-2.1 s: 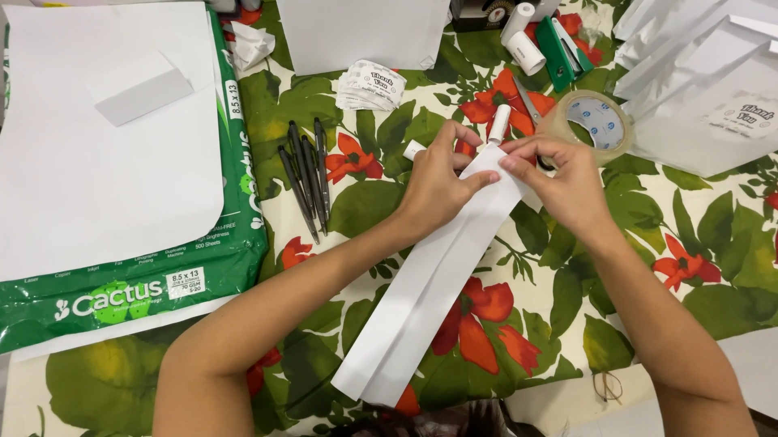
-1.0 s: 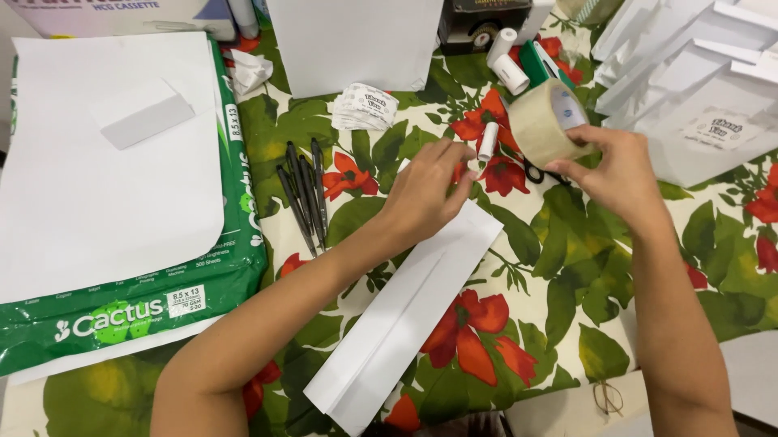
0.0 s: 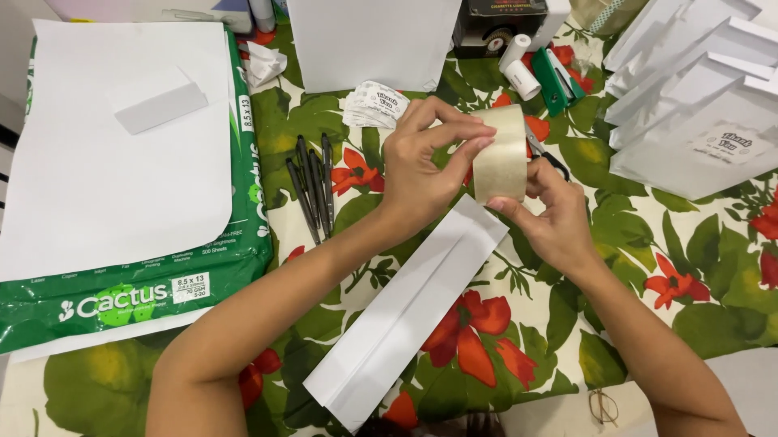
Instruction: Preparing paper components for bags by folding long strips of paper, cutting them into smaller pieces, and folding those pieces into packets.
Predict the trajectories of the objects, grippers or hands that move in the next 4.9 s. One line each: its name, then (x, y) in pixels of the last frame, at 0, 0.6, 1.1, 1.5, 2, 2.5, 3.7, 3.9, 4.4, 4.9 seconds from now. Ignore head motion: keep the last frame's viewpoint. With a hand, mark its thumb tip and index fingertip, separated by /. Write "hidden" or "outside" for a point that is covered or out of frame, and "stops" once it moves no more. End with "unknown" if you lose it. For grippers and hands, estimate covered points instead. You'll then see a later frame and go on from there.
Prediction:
roll of clear tape: (501, 155) (507, 184) (513, 172) (499, 168) (507, 165) (510, 170) (510, 172) (509, 172) (514, 169) (518, 170)
black-handled scissors: (539, 149) (539, 149) (545, 149) (562, 179) (645, 146) (626, 123) (630, 129) (629, 128) (630, 129) (618, 126)
left hand: (488, 137)/(492, 131) (547, 109)/(545, 107) (529, 101)/(553, 76) (509, 115)/(550, 78) (512, 120)/(552, 85) (510, 139)/(556, 96) (525, 108)/(546, 47) (530, 108)/(540, 59) (531, 97)/(528, 29) (535, 99)/(539, 24)
right hand: (491, 200)/(510, 185) (499, 184)/(502, 175) (543, 178)/(558, 157) (562, 211)/(576, 188) (674, 206)/(670, 129) (665, 170)/(642, 106) (662, 158)/(643, 113) (657, 158)/(640, 113) (670, 174)/(647, 103) (648, 167)/(622, 117)

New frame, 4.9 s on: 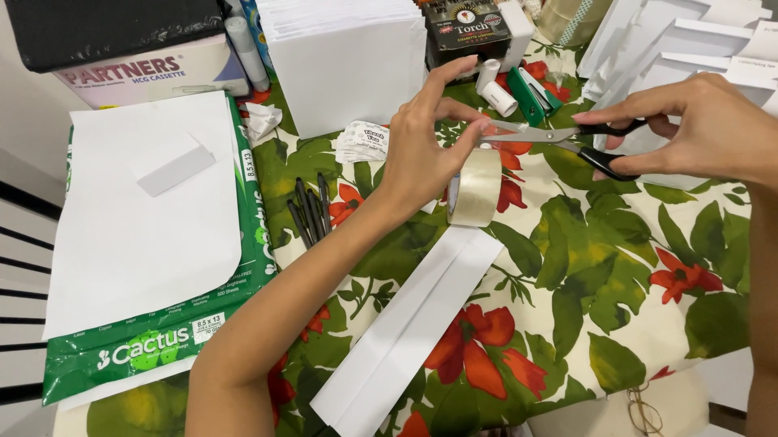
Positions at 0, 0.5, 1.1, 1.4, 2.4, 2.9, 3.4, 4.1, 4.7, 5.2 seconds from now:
roll of clear tape: (474, 188) (475, 189) (473, 189) (475, 189) (478, 191) (475, 190) (477, 189) (478, 193) (526, 167) (517, 172)
black-handled scissors: (564, 136) (569, 140) (570, 140) (568, 138) (557, 143) (563, 149) (578, 132) (547, 197) (541, 200) (535, 203)
left hand: (487, 122)/(474, 61) (486, 116)/(461, 56) (474, 132)/(441, 39) (474, 133)/(448, 41) (477, 129)/(453, 34) (475, 128)/(453, 35) (498, 175)/(455, 71) (495, 189)/(460, 93) (391, 198)/(384, 136) (415, 253)/(396, 180)
right hand: (613, 167)/(578, 125) (613, 156)/(585, 123) (615, 158)/(588, 127) (611, 156)/(588, 125) (606, 172)/(572, 133) (607, 169)/(579, 137) (614, 161)/(592, 118) (563, 223)/(559, 212) (539, 202)/(524, 184) (475, 224)/(462, 214)

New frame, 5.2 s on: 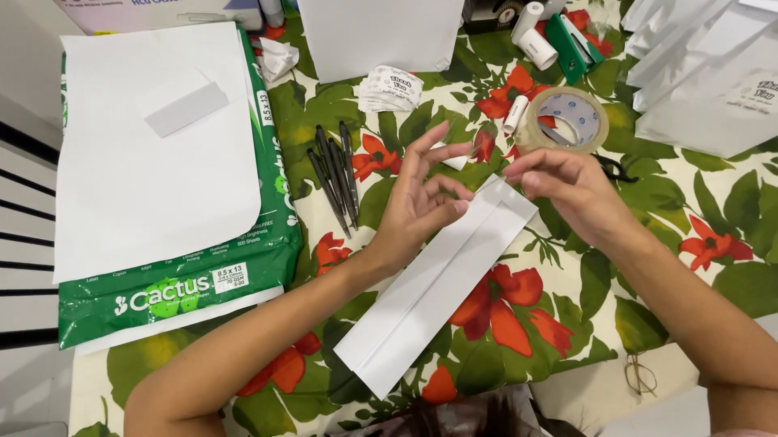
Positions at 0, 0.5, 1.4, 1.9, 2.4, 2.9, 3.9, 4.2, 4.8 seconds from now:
long folded white paper strip: (438, 288) (440, 284) (441, 286) (439, 286) (439, 283) (438, 282) (441, 278) (440, 278) (449, 258)
left hand: (464, 205)/(445, 125) (454, 236)/(445, 174) (473, 220)/(472, 180) (461, 232)/(460, 193) (472, 248)/(475, 186) (472, 249)/(464, 177) (439, 290)/(429, 248) (432, 296)/(421, 252) (466, 310)/(452, 235)
right hand: (524, 178)/(506, 168) (502, 200)/(502, 196) (504, 203)/(508, 200) (493, 214)/(500, 210) (492, 218)/(504, 203) (501, 205)/(502, 195) (466, 245)/(472, 239) (465, 247)/(472, 239) (474, 225)/(476, 203)

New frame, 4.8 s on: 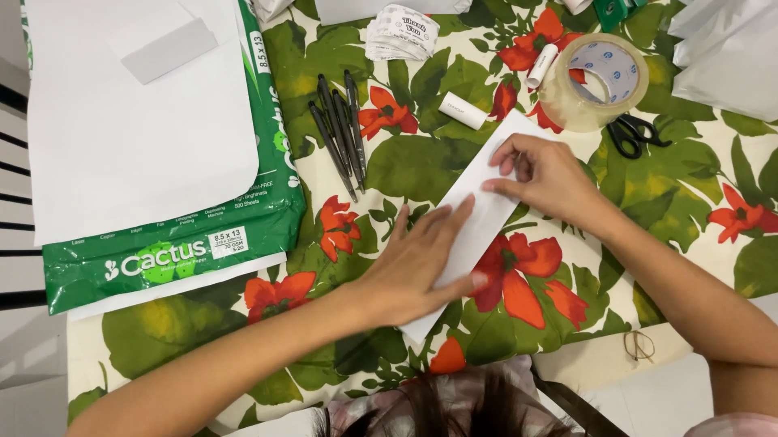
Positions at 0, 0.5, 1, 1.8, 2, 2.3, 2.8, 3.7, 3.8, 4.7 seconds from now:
long folded white paper strip: (463, 226) (464, 222) (465, 221) (469, 217) (471, 221) (468, 218) (468, 216) (480, 228) (484, 236) (470, 139)
left hand: (485, 282)/(470, 201) (433, 215)/(464, 203) (446, 253)/(453, 236) (428, 292)/(440, 269) (414, 281)/(429, 272) (423, 282)/(431, 265) (460, 300)/(447, 245) (419, 290)/(446, 239) (403, 277)/(438, 232) (475, 130)/(489, 3)
right hand: (492, 190)/(494, 166) (510, 186)/(495, 174) (475, 215)/(474, 213) (478, 213)/(486, 220) (472, 218)/(474, 223) (467, 215)/(471, 219) (466, 219)/(474, 218) (475, 225)/(457, 179) (478, 234)/(473, 209) (667, 141)/(682, 136)

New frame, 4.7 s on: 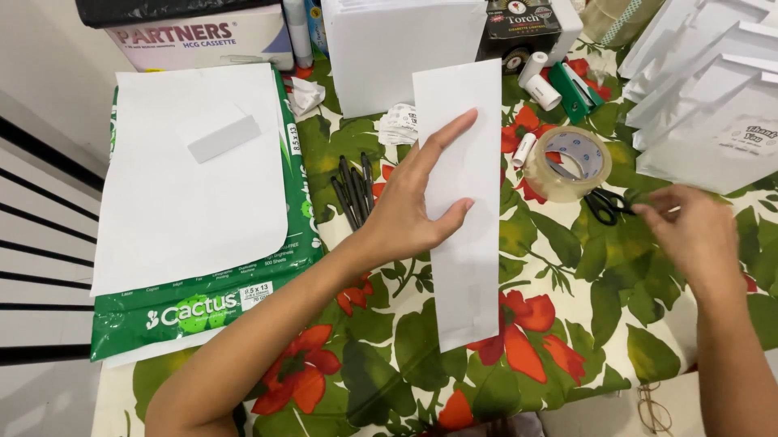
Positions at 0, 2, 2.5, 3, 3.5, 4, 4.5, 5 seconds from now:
long folded white paper strip: (463, 206) (445, 126) (451, 143) (452, 142) (450, 143) (451, 139) (450, 135) (456, 146)
black-handled scissors: (592, 194) hidden (554, 142) (547, 135) (546, 134) (546, 132) (551, 133) (537, 141)
left hand: (466, 199)/(471, 116) (446, 126)/(452, 80) (455, 144)/(467, 85) (459, 146)/(470, 86) (457, 145)/(469, 86) (457, 144)/(467, 83) (456, 141)/(467, 81) (465, 157)/(477, 93)

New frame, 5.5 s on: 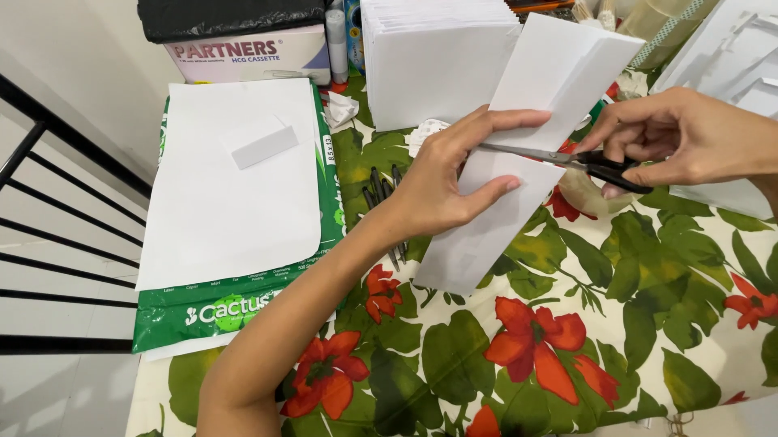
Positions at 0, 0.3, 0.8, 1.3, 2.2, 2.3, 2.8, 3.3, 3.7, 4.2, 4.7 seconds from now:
long folded white paper strip: (504, 188) (488, 216) (433, 190) (326, 219) (466, 238) (469, 241) (472, 224) (488, 234) (497, 249) (499, 260) (503, 264)
black-handled scissors: (571, 160) (570, 160) (543, 169) (545, 242) (591, 288) stops
short folded white paper piece: (562, 80) (541, 77) (364, 63) (257, 140) (257, 147) stops
left hand: (519, 177)/(539, 116) (514, 173)/(527, 108) (423, 134)/(376, 70) (295, 146)/(246, 124) (479, 234)/(474, 182) (480, 239)/(470, 184) (499, 249)/(461, 167) (516, 249)/(483, 181) (524, 269)/(495, 203) (529, 279)/(497, 215) (526, 276)/(502, 228)
right hand: (611, 174)/(580, 161) (616, 175)/(583, 162) (546, 210)/(530, 184) (573, 271)/(567, 245) (528, 246)/(536, 213) (507, 239)/(512, 199) (516, 236)/(518, 206) (538, 231)/(546, 203) (584, 245)/(557, 219) (569, 265)/(547, 252) (564, 271)/(543, 258)

